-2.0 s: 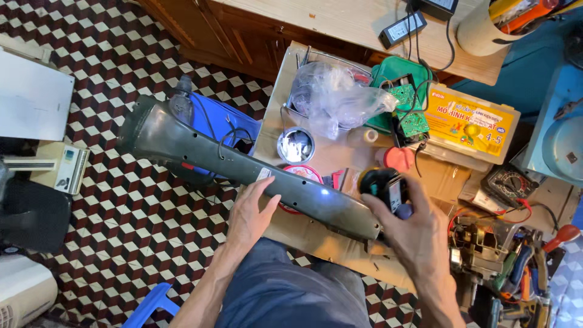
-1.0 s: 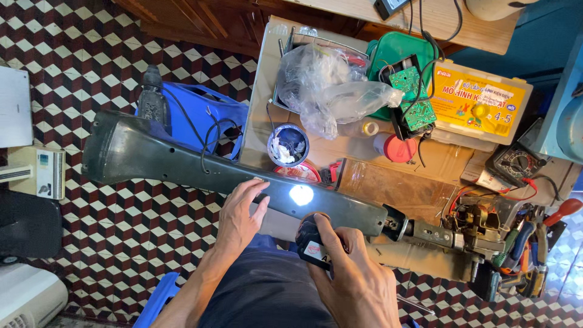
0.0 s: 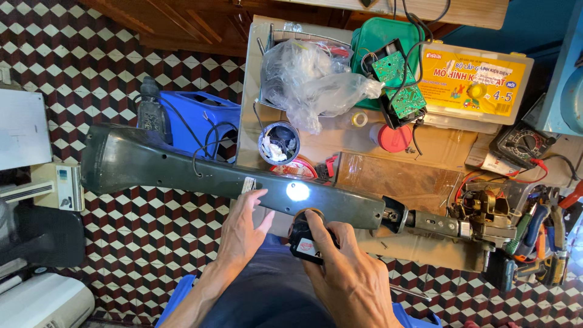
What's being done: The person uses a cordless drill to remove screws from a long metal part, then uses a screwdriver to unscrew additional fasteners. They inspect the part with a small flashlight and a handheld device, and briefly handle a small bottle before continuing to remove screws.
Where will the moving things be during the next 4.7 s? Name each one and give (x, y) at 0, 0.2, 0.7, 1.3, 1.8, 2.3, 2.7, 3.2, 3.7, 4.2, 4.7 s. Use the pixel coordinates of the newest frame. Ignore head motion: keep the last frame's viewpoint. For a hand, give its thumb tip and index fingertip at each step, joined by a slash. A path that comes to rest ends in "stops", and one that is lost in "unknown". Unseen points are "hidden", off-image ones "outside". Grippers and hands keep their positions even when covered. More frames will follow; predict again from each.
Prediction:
small black flashlight: (308, 237) (307, 244) (298, 271) (292, 275) (143, 282) (86, 238) (87, 221) (95, 195) (108, 188) (185, 190) (264, 213)
purple-handled screwdriver: (403, 290) (403, 295) (392, 321) (381, 317) (270, 283) (215, 250) (165, 219) (182, 201) (188, 187) (318, 194) (337, 214)
left hand: (273, 214)/(264, 187) (268, 215)/(259, 188) (265, 213)/(260, 188) (266, 217)/(262, 195) (196, 254)/(158, 235) (148, 229)/(108, 213) (148, 219)/(109, 201) (156, 204)/(117, 182) (165, 200)/(127, 176) (218, 202)/(201, 168) (269, 222)/(267, 186)
right hand: (307, 267)/(309, 207) (305, 266)/(313, 213) (301, 290)/(310, 238) (297, 296)/(299, 248) (190, 289)/(178, 243) (145, 258)/(140, 216) (155, 203)/(177, 157) (182, 185)/(216, 149) (189, 181)/(223, 145) (313, 198)/(341, 176) (325, 209)/(346, 197)

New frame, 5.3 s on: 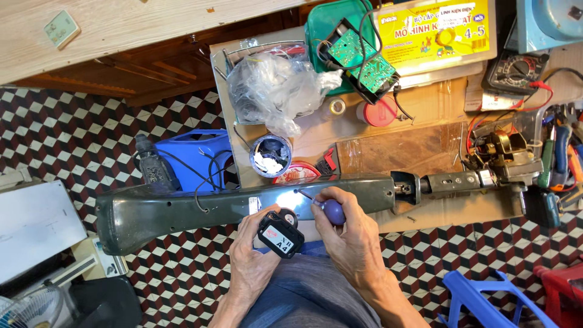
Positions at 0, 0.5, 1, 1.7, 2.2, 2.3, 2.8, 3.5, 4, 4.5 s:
small black flashlight: (281, 232) (273, 231) (259, 232) (265, 160) (274, 151) (271, 152) (263, 157) stops
purple-handled screwdriver: (326, 209) (317, 202) (311, 191) (316, 186) (314, 187) (318, 184) (315, 187) (300, 188) (311, 190) (289, 196)
left hand: (290, 241)/(274, 209) (284, 240)/(269, 207) (276, 238)/(259, 207) (271, 167)/(261, 145) (286, 155)/(269, 137) (289, 164)/(269, 140) (303, 212)/(299, 173) (311, 191)/(306, 181) (310, 190)/(303, 182) (306, 187)/(303, 179)
right hand: (314, 211)/(327, 190) (303, 204)/(312, 183) (302, 196)/(309, 180) (305, 187)/(319, 175) (300, 190)/(322, 182) (301, 186)/(328, 184) (303, 188)/(323, 179) (316, 206)/(301, 193) (298, 190)/(322, 182) (287, 214)/(283, 189)

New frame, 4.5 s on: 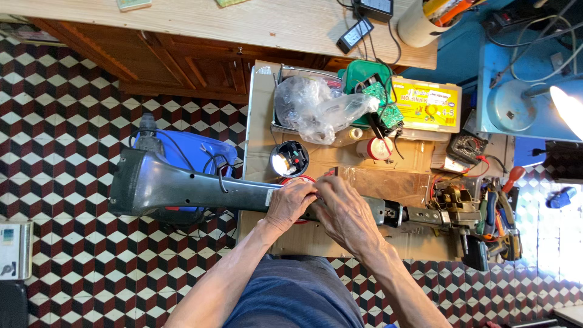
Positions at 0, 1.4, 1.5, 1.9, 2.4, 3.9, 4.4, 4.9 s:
purple-handled screwdriver: (319, 191) (322, 188) (321, 187) (322, 188) (332, 193) (445, 233) (429, 241) (461, 218)
left hand: (313, 196)/(313, 188) (318, 195)/(314, 186) (321, 195)/(315, 187) (323, 195)/(316, 187) (323, 200)/(317, 181) (321, 167)/(320, 160) (298, 149)/(293, 146) (324, 181)/(322, 173)
right hand: (314, 207)/(314, 185) (315, 197)/(323, 180) (320, 190)/(327, 184) (325, 188)/(328, 183) (321, 194)/(329, 180) (464, 257)/(447, 240) (439, 264)/(426, 248) (473, 253)/(456, 217)

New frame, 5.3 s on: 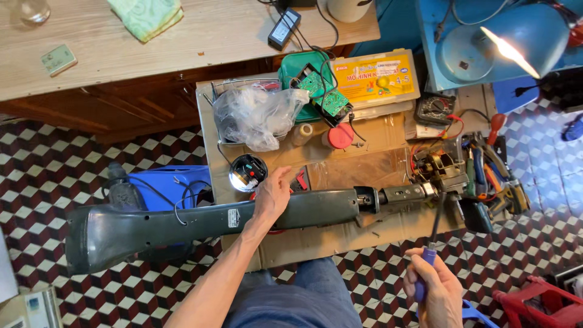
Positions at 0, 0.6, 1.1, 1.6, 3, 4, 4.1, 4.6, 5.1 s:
purple-handled screwdriver: (428, 256) (387, 95) (399, 128) (415, 199) (442, 216) (456, 230) (446, 232) (435, 247) (429, 208)
small clear plastic bottle: (302, 134) (302, 134) (299, 143) (379, 214) (397, 243) (403, 247) (404, 248) (393, 247) (384, 213)
yellow bottle cap: (383, 82) (381, 97) (396, 124) (410, 192) (427, 235) (430, 240) (430, 242) (425, 246) (413, 201)
left hand: (285, 178)/(287, 168) (309, 163)/(287, 140) (307, 147)/(290, 134) (387, 222)/(381, 185) (407, 262)/(405, 232) (414, 269)/(414, 232) (414, 270)/(417, 233) (403, 269)/(408, 235) (396, 220)/(399, 190)
right hand: (416, 254)/(407, 250) (371, 103)/(387, 91) (385, 134)/(395, 131) (396, 207)/(401, 185) (429, 229)/(424, 227) (433, 237)/(431, 232) (432, 230)/(431, 236) (417, 254)/(414, 235) (404, 202)/(405, 202)

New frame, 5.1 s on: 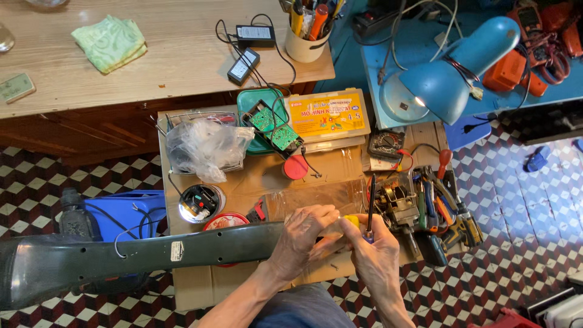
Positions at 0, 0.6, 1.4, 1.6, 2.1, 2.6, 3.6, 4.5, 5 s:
small black flashlight: (200, 201) (200, 201) (200, 201) (200, 201) (200, 201) (226, 184) (46, 256) (49, 254) (42, 250)
purple-handled screwdriver: (370, 228) (336, 87) (359, 109) (320, 158) (273, 231) (289, 236) (70, 255) (84, 251) (64, 259)
small clear plastic bottle: (328, 233) (318, 106) (319, 98) stops
yellow bottle cap: (351, 222) (333, 92) stops
left hand: (336, 242)/(335, 212) (284, 218)/(261, 188) (225, 250)/(224, 241) (168, 275)/(165, 266) (159, 255)/(157, 245) (230, 199)/(221, 182) (76, 263)/(32, 236) (76, 254)/(26, 240) (68, 252)/(25, 238)
right hand: (344, 223)/(348, 222) (324, 94)/(341, 90) (338, 112)/(347, 95) (314, 176)/(306, 146) (272, 247)/(281, 229) (293, 259)/(299, 241) (66, 262)/(65, 246) (74, 258)/(88, 242) (67, 265)/(64, 256)

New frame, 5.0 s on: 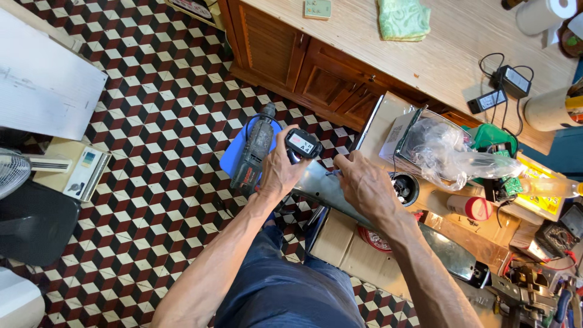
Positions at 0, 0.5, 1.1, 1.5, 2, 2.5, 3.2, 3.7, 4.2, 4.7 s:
small black flashlight: (302, 146) (304, 147) (302, 146) (300, 145) (301, 146) (302, 146) (306, 147) (302, 137) (321, 114) (329, 109)
purple-handled screwdriver: (340, 169) (344, 169) (337, 171) (333, 172) (335, 173) (338, 172) (335, 172) (340, 167) (339, 159) (336, 149)
left hand: (311, 159)/(293, 127) (312, 161)/(295, 128) (312, 160)/(295, 127) (311, 159)/(294, 127) (311, 159)/(294, 126) (311, 160)/(295, 127) (314, 163)/(301, 126) (312, 153)/(298, 119) (310, 108)/(320, 85) (317, 100)/(325, 93)
right hand: (340, 175)/(340, 166) (340, 168)/(347, 165) (333, 173)/(339, 167) (336, 171)/(352, 167) (336, 167)/(345, 156) (339, 165)/(336, 152) (337, 167)/(343, 155) (341, 163)/(339, 151) (340, 156)/(348, 149) (339, 160)/(342, 153)

